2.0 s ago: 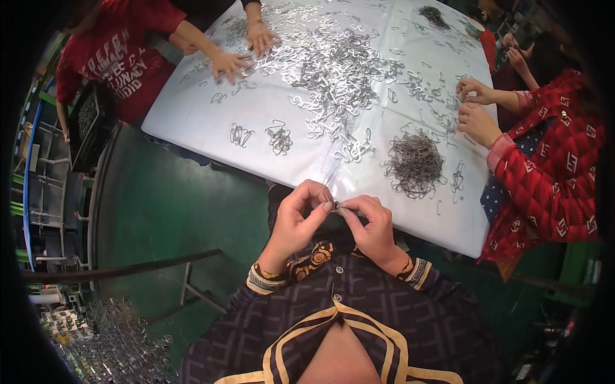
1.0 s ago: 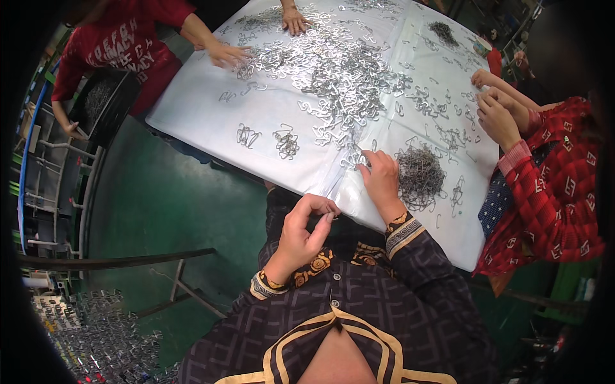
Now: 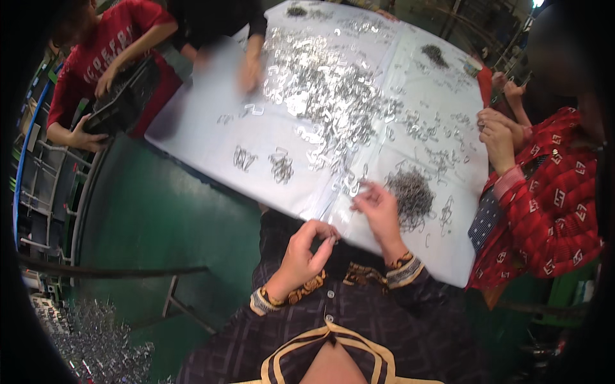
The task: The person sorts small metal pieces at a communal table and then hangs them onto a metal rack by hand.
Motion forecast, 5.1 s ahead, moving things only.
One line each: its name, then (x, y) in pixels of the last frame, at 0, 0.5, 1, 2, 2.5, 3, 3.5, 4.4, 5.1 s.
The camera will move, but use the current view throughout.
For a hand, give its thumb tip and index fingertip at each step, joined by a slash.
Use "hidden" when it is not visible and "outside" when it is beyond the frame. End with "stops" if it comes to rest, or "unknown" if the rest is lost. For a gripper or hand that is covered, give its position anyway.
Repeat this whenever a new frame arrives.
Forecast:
chain of linked metal hooks: (335, 241) (329, 232) (331, 237) (334, 245) (337, 234) (335, 243) (328, 243) (342, 239) (341, 252)
flat silver hook: (362, 188) (333, 225) (337, 237) hidden hidden hidden hidden hidden hidden
thin dark wire hook: hidden hidden hidden (372, 193) (331, 228) hidden hidden hidden hidden
flat silver hook: hidden hidden hidden hidden hidden hidden (355, 185) (345, 235) hidden
left hand: (330, 240)/(329, 237) (331, 237)/(327, 233) (329, 231)/(332, 221) (373, 197)/(370, 197) (325, 233)/(326, 229) (326, 237)/(324, 233) (323, 239)/(322, 235) (335, 247)/(335, 241) (380, 195)/(376, 192)
right hand: (356, 196)/(357, 187) (339, 230)/(338, 225) (342, 242)/(343, 236) (344, 248)/(345, 243) (345, 242)/(347, 237) (352, 223)/(354, 214) (357, 191)/(360, 186) (348, 239)/(350, 236) (347, 254)/(350, 249)

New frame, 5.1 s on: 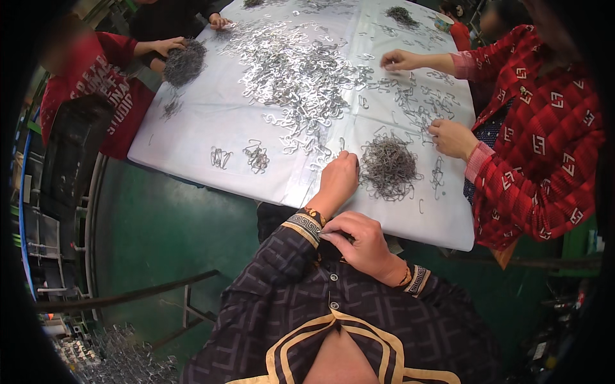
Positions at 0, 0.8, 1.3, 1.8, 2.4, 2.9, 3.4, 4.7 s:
chain of linked metal hooks: (320, 234) (315, 236) (316, 234) (320, 235) (316, 235) (318, 234) (320, 226) (309, 222)
left hand: (357, 168)/(353, 165) (224, 167)/(221, 166) (352, 179)/(352, 174) (363, 179)/(363, 174) (329, 178)/(330, 174) (328, 180)/(326, 180) (313, 173)/(310, 170) (303, 218)/(302, 217)
right hand: (327, 235)/(329, 230) (321, 236)/(322, 232) (323, 235)/(324, 230) (328, 234)/(330, 229) (324, 237)/(326, 232) (324, 235)/(326, 230) (327, 229)/(330, 225) (344, 175)/(345, 169)

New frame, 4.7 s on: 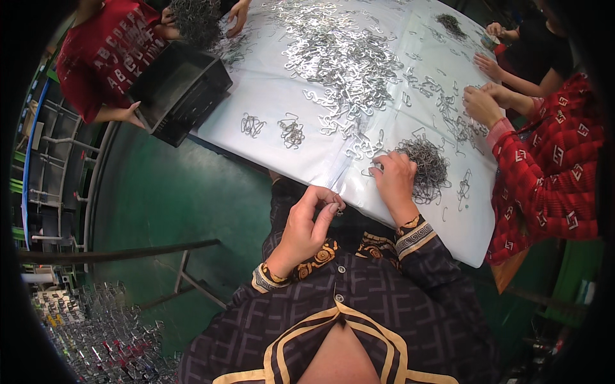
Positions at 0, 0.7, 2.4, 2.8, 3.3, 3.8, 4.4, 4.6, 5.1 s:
chain of linked metal hooks: (340, 210) (338, 212) (335, 203) (328, 207) (331, 221) (328, 225) (337, 217) (339, 206) (341, 207)
left hand: (335, 205)/(333, 203) (333, 207)/(332, 204) (328, 208)/(328, 202) (325, 200)/(324, 193) (309, 130)/(308, 130) (342, 170)/(345, 166) (347, 173)/(346, 171) (333, 193)/(330, 191) (332, 213)/(334, 206)
right hand: (374, 169)/(376, 162) (378, 165)/(378, 166) (339, 196)/(338, 192) (337, 204)/(335, 198) (332, 224)/(332, 219) (328, 228)/(328, 223) (336, 220)/(337, 215) (338, 212)/(340, 207) (339, 212)/(339, 205)

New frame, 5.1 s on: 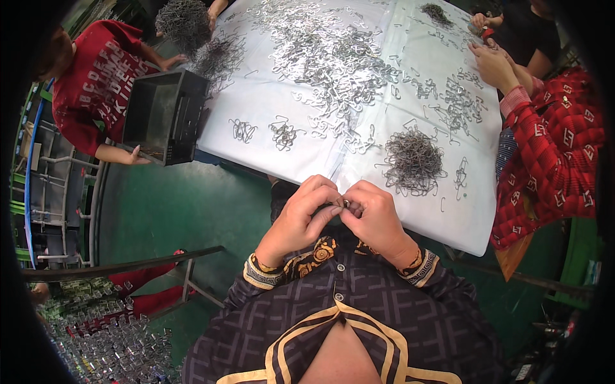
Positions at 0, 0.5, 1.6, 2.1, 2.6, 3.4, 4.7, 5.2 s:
chain of linked metal hooks: (345, 205) (342, 209) (214, 151) (138, 217) (109, 250) outside outside hidden
left hand: (336, 211)/(337, 205) (337, 208)/(340, 204) (166, 119)/(170, 101) unknown
right hand: (343, 210)/(343, 203) (339, 214)/(341, 208) (353, 180)/(359, 167) (348, 176)/(354, 163) (347, 167)/(354, 154) (338, 183)/(346, 142) (342, 177)/(352, 140) (348, 167)/(351, 135)

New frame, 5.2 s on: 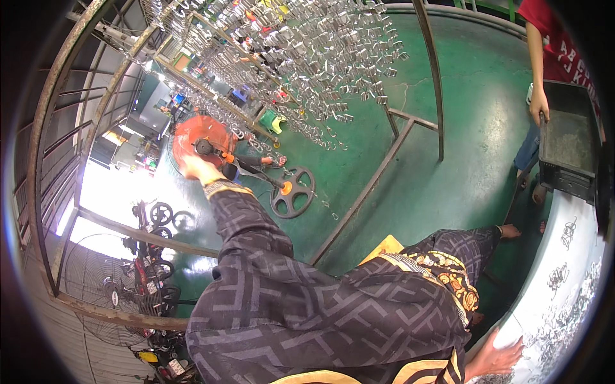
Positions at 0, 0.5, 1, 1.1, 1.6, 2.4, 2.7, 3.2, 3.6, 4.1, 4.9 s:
thin chain of wire hooks: hidden hidden hidden hidden (317, 192) (321, 182) (323, 183) (320, 183) (323, 189) (343, 177) (517, 251)
left hand: (201, 159)/(192, 160) (262, 191)/(267, 192) (296, 174)/(292, 173) (300, 171)/(294, 169) (307, 178)/(299, 176) (306, 168)/(304, 169) (306, 169)/(304, 171) (302, 167)/(301, 171) (301, 164)/(298, 170) (336, 162)/(332, 164) (518, 232)/(520, 229)
right hand: (502, 330)/(523, 338) (504, 332)/(525, 338) (504, 332)/(525, 339) (504, 332)/(525, 340) (503, 333)/(524, 340) (504, 333)/(523, 341) (504, 333)/(523, 341) (504, 332)/(524, 340) (503, 333)/(523, 340) (498, 334)/(520, 345) (504, 356)/(512, 366)

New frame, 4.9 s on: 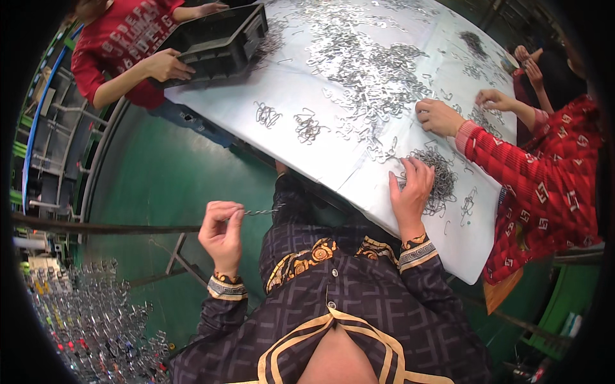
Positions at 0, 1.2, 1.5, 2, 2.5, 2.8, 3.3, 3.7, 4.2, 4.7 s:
small metal hook: hidden (400, 153) (401, 149) (398, 147) (369, 186) (370, 188) (372, 193) (369, 194) (371, 196) (370, 199)
left hand: (241, 212)/(236, 213) (345, 210)/(341, 208) (346, 209)/(341, 207) (344, 210)/(339, 208) (355, 195)/(355, 184) (350, 195)/(351, 191) (352, 200)/(352, 196) (352, 201)/(351, 197) (353, 203)/(353, 200) (353, 206)/(354, 203)
right hand: (390, 176)/(402, 160) (406, 151)/(410, 154) (406, 148)/(410, 151) (402, 147)/(405, 152) (378, 182)/(376, 193) (378, 184)/(377, 190) (380, 185)/(383, 184) (378, 186)/(380, 185) (377, 188)/(378, 190) (376, 188)/(379, 190)

